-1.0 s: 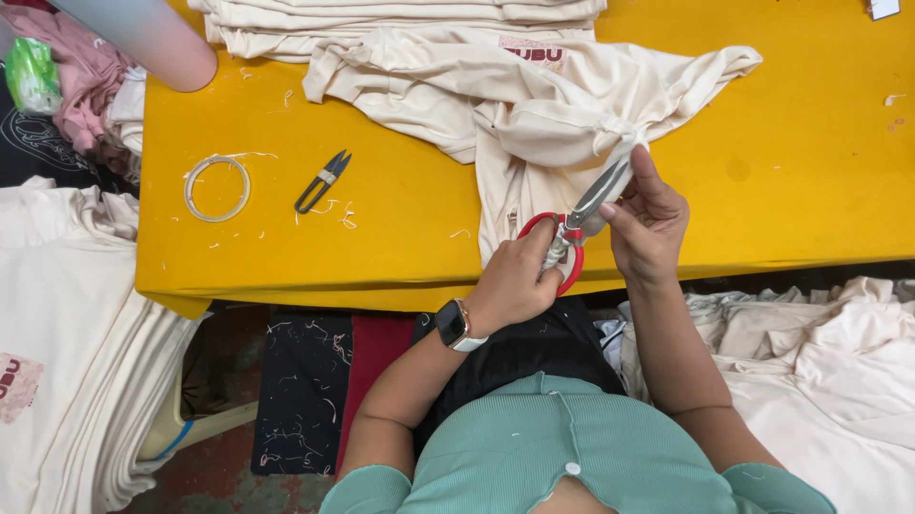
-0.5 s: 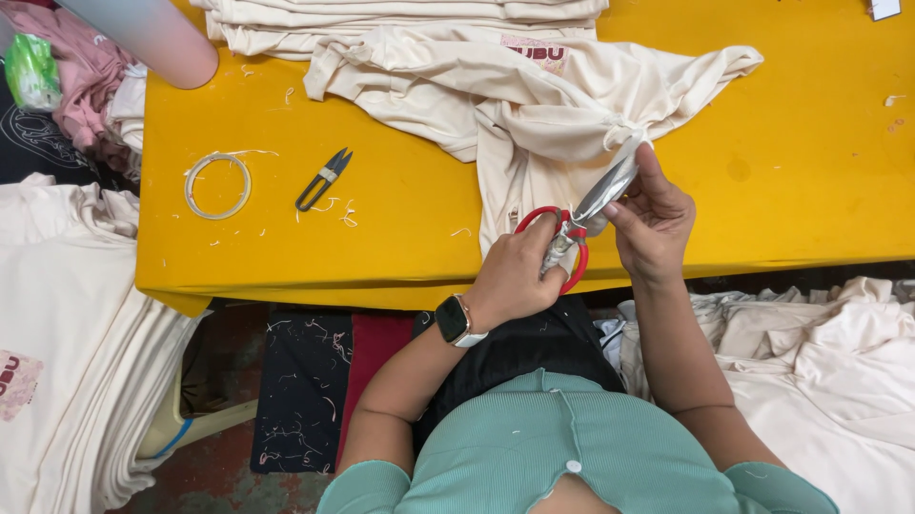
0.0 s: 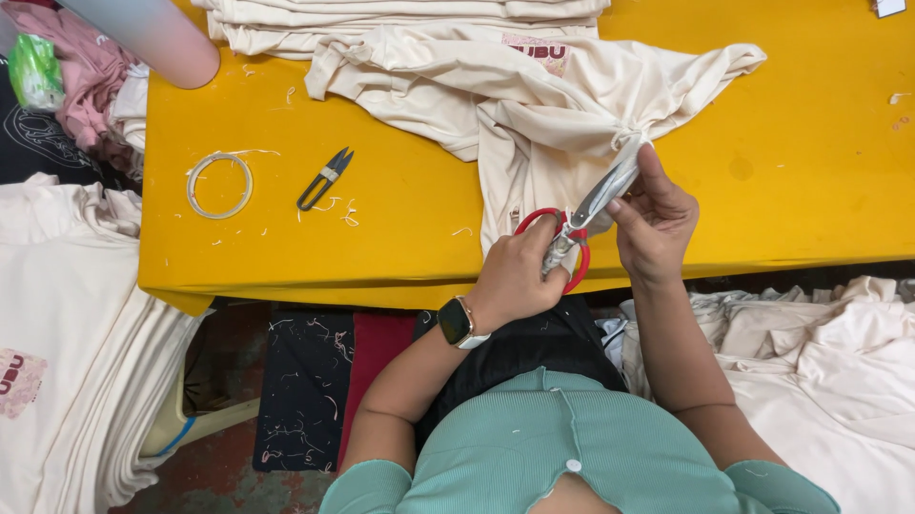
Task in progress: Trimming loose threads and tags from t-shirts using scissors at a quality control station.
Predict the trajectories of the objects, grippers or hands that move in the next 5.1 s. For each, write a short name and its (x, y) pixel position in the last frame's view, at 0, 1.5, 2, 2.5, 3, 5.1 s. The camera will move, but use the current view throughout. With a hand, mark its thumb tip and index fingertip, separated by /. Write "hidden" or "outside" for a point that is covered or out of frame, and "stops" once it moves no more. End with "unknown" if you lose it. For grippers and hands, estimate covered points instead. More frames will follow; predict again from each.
red-handled scissors: (573, 224) (578, 213) (555, 210) (544, 211) (549, 207) (385, 102)
cream t-shirt with red logo: (539, 111) (536, 111) (538, 108) (538, 109) (538, 107) (597, 17)
left hand: (557, 271)/(562, 232) (566, 258)/(567, 227) (553, 251)/(552, 223) (531, 258)/(529, 225) (538, 252)/(535, 218) (446, 150)/(426, 72)
right hand: (608, 203)/(648, 154) (588, 216)/(634, 155) (602, 184)/(623, 145) (582, 192)/(622, 142) (583, 191)/(620, 145) outside

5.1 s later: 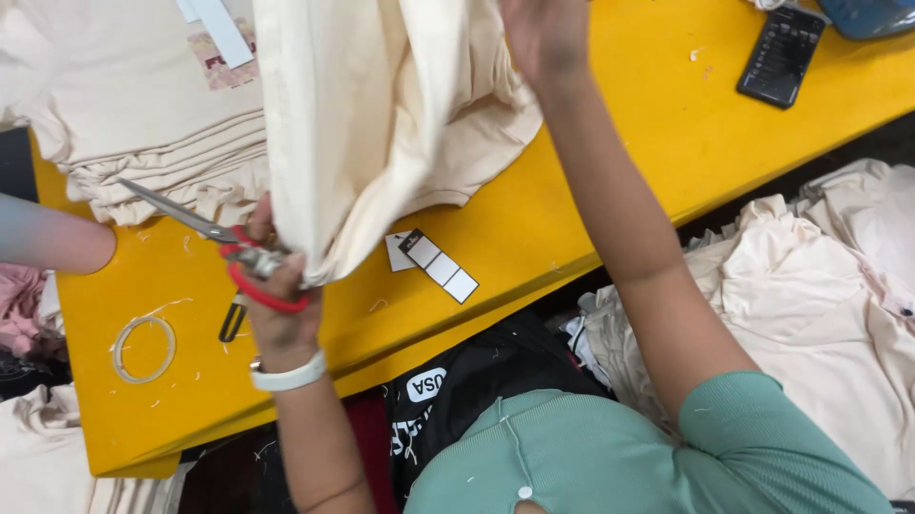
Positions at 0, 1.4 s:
red-handled scissors: (233, 241) (349, 275)
cream t-shirt with red logo: (386, 107) (419, 95)
left hand: (303, 257)/(265, 201) (389, 274)/(379, 262)
right hand: outside (714, 82)/(775, 72)

